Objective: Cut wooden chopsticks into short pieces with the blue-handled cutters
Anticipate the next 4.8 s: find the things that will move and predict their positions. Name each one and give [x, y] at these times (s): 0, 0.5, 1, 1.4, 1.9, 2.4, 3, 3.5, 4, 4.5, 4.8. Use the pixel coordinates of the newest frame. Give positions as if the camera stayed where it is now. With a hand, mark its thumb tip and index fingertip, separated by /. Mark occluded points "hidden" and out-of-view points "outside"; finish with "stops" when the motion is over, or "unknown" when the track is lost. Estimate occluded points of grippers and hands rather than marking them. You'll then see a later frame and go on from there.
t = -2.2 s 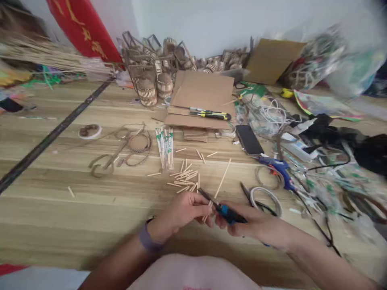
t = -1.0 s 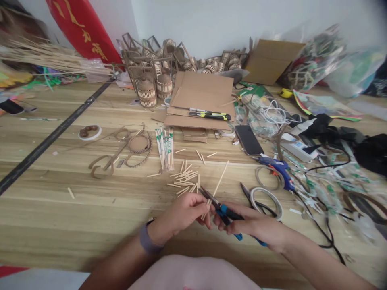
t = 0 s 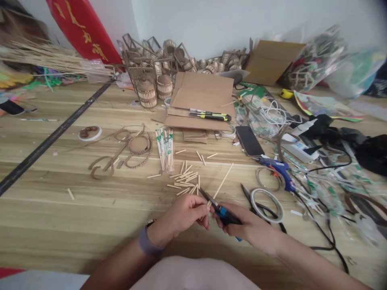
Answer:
blue-handled cutters: [224, 213] [232, 208] [218, 191] [213, 190] [226, 191] [213, 199] [208, 199] [209, 198] [229, 212] [221, 209] [220, 208]
wooden chopstick: [220, 187] [210, 169] [223, 185] [222, 187] [224, 181] [224, 176] [199, 173] [199, 174] [207, 183] [213, 191] [214, 192]
short wooden chopstick piece: [207, 206] [199, 186] [201, 191] [203, 195] [205, 200] hidden hidden hidden [201, 198] [203, 206] [204, 206]
left hand: [214, 208]/[207, 221] [202, 189]/[203, 199] [204, 199]/[206, 208] [199, 197]/[200, 206] [208, 195]/[206, 209] [204, 198]/[200, 198] [201, 192]/[205, 191] [206, 189]/[205, 193] [210, 195]/[208, 205] [213, 203]/[213, 214] [213, 204]/[212, 216]
right hand: [229, 232]/[220, 226] [225, 215]/[223, 215] [212, 193]/[209, 185] [211, 193]/[207, 188] [215, 196]/[215, 193] [210, 198]/[204, 190] [199, 203]/[198, 181] [199, 202]/[200, 186] [224, 221]/[224, 224] [216, 220]/[211, 219] [217, 221]/[213, 221]

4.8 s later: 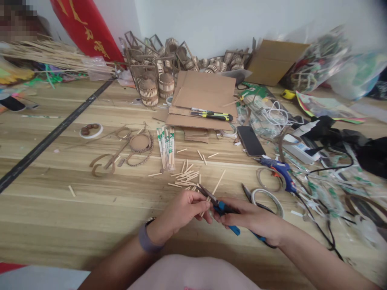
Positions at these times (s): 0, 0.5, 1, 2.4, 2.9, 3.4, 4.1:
blue-handled cutters: [221, 207] [222, 209] [221, 207] [222, 191] [216, 187] [220, 184] [214, 192]
wooden chopstick: [215, 191] [216, 191] [217, 187] [217, 187] [213, 186] [213, 188] [205, 195]
left hand: [214, 203]/[213, 215] [213, 204]/[212, 217] [210, 201]/[211, 211] [203, 196]/[204, 203] [199, 195]/[200, 203] [202, 193]/[200, 204] [212, 193]/[209, 204]
right hand: [218, 220]/[214, 220] [221, 221]/[211, 220] [218, 220]/[212, 215] [216, 192]/[215, 185] [210, 187]/[210, 184] [213, 187]/[213, 186] [207, 196]/[201, 179]

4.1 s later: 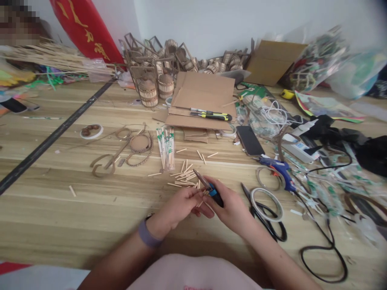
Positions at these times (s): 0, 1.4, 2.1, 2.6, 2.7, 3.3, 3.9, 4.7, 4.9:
blue-handled cutters: [213, 192] [235, 206] [223, 206] [222, 206] [221, 207] [221, 205] [220, 206] [218, 193] [216, 193]
short wooden chopstick piece: hidden [199, 193] [205, 199] [205, 199] [205, 199] [203, 195] [204, 197] hidden hidden
left hand: [211, 192]/[208, 203] [206, 188]/[207, 195] [213, 198]/[211, 209] [214, 199]/[211, 211] [214, 198]/[211, 211] [212, 193]/[211, 205] [211, 193]/[209, 207] [202, 198]/[202, 207] [199, 198]/[200, 205]
right hand: [206, 196]/[200, 179] [227, 212]/[224, 211] [218, 216]/[214, 214] [218, 218]/[214, 214] [219, 220]/[213, 214] [214, 215]/[210, 209] [212, 216]/[211, 212] [214, 194]/[211, 191] [212, 193]/[209, 191]

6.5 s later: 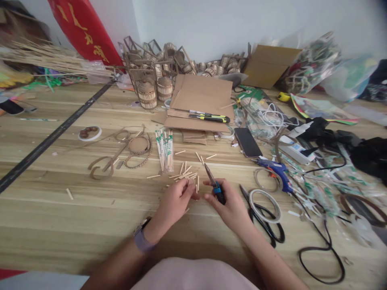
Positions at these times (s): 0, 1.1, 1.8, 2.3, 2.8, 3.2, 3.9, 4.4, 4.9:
blue-handled cutters: [217, 190] [225, 181] [230, 183] stops
wooden chopstick: hidden hidden [216, 189] [231, 195] [233, 175] [189, 194] [195, 201] [202, 181] [214, 177]
wooden chopstick: hidden hidden [215, 189] [231, 195] [233, 175] [188, 194] [188, 195] [204, 179] [199, 173]
clear and green chopstick wrapper: hidden hidden [220, 184] [235, 192] [228, 185] [200, 209] hidden hidden hidden
left hand: [197, 183]/[195, 194] [170, 164]/[168, 169] [202, 203]/[198, 218] [211, 213]/[204, 227] [212, 212]/[211, 225] [185, 179]/[188, 192] [182, 175]/[185, 185] [191, 213]/[195, 218] [209, 199]/[211, 218]
right hand: [205, 193]/[207, 185] [219, 182]/[223, 175] [245, 172]/[230, 171] [254, 167]/[244, 174] [228, 185]/[220, 201] [198, 215]/[205, 237] [228, 198]/[226, 199] [205, 190]/[212, 204] [209, 192]/[213, 198]

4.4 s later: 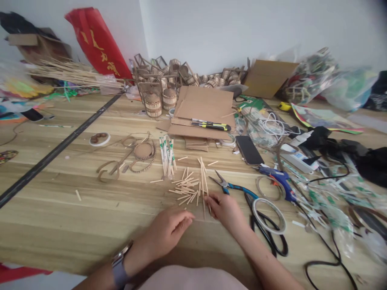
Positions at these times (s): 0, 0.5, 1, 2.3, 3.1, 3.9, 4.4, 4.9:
blue-handled cutters: [231, 189] [231, 189] [231, 189] [231, 189] [241, 196] [220, 213] stops
wooden chopstick: [203, 187] [214, 182] [188, 170] [191, 172] [200, 178] [210, 191] [212, 193] [213, 192]
wooden chopstick: [206, 184] [201, 177] stops
short wooden chopstick piece: hidden hidden hidden [196, 199] [198, 201] [201, 210] stops
left hand: [192, 217]/[196, 223] [210, 204]/[212, 223] [197, 184]/[204, 196] [201, 188]/[203, 195] [204, 196]/[205, 207] [211, 208]/[209, 223] [211, 209]/[210, 223] [211, 210]/[207, 227]
right hand: [206, 196]/[213, 210] [210, 196]/[213, 203] [209, 195]/[211, 200] [203, 206]/[205, 200] [242, 196]/[231, 195] [223, 224]/[214, 221] [223, 229]/[209, 218] [223, 231]/[213, 227]

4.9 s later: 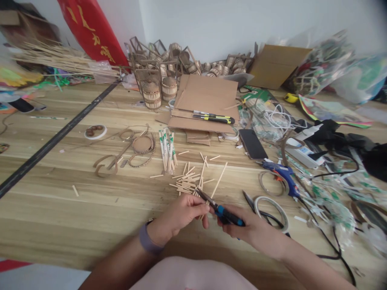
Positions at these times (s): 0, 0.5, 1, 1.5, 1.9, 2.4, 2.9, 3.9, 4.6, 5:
blue-handled cutters: [222, 212] [221, 211] [221, 212] [242, 205] [221, 194] [216, 195] [231, 200] [210, 199] [242, 218] [229, 216]
wooden chopstick: [216, 188] [216, 188] [216, 189] [210, 171] [228, 184] [227, 189] [228, 187] [201, 179] [208, 185] [217, 196]
short wooden chopstick piece: [205, 207] [204, 204] [201, 197] [199, 190] hidden hidden hidden hidden [203, 201] [208, 210]
left hand: [214, 207]/[210, 224] [213, 202]/[213, 216] [213, 202]/[211, 215] [203, 188]/[204, 199] [201, 201]/[205, 208] [196, 199]/[200, 203] [207, 190]/[205, 203] [210, 194]/[207, 200] [211, 197]/[211, 203] [220, 210]/[217, 219]
right hand: [225, 228]/[215, 223] [224, 228]/[211, 220] [219, 225]/[213, 222] [225, 204]/[224, 202] [215, 193]/[214, 191] [210, 195]/[212, 195] [217, 201]/[220, 202] [200, 206]/[201, 183] [233, 226]/[231, 226] [225, 227]/[220, 225]

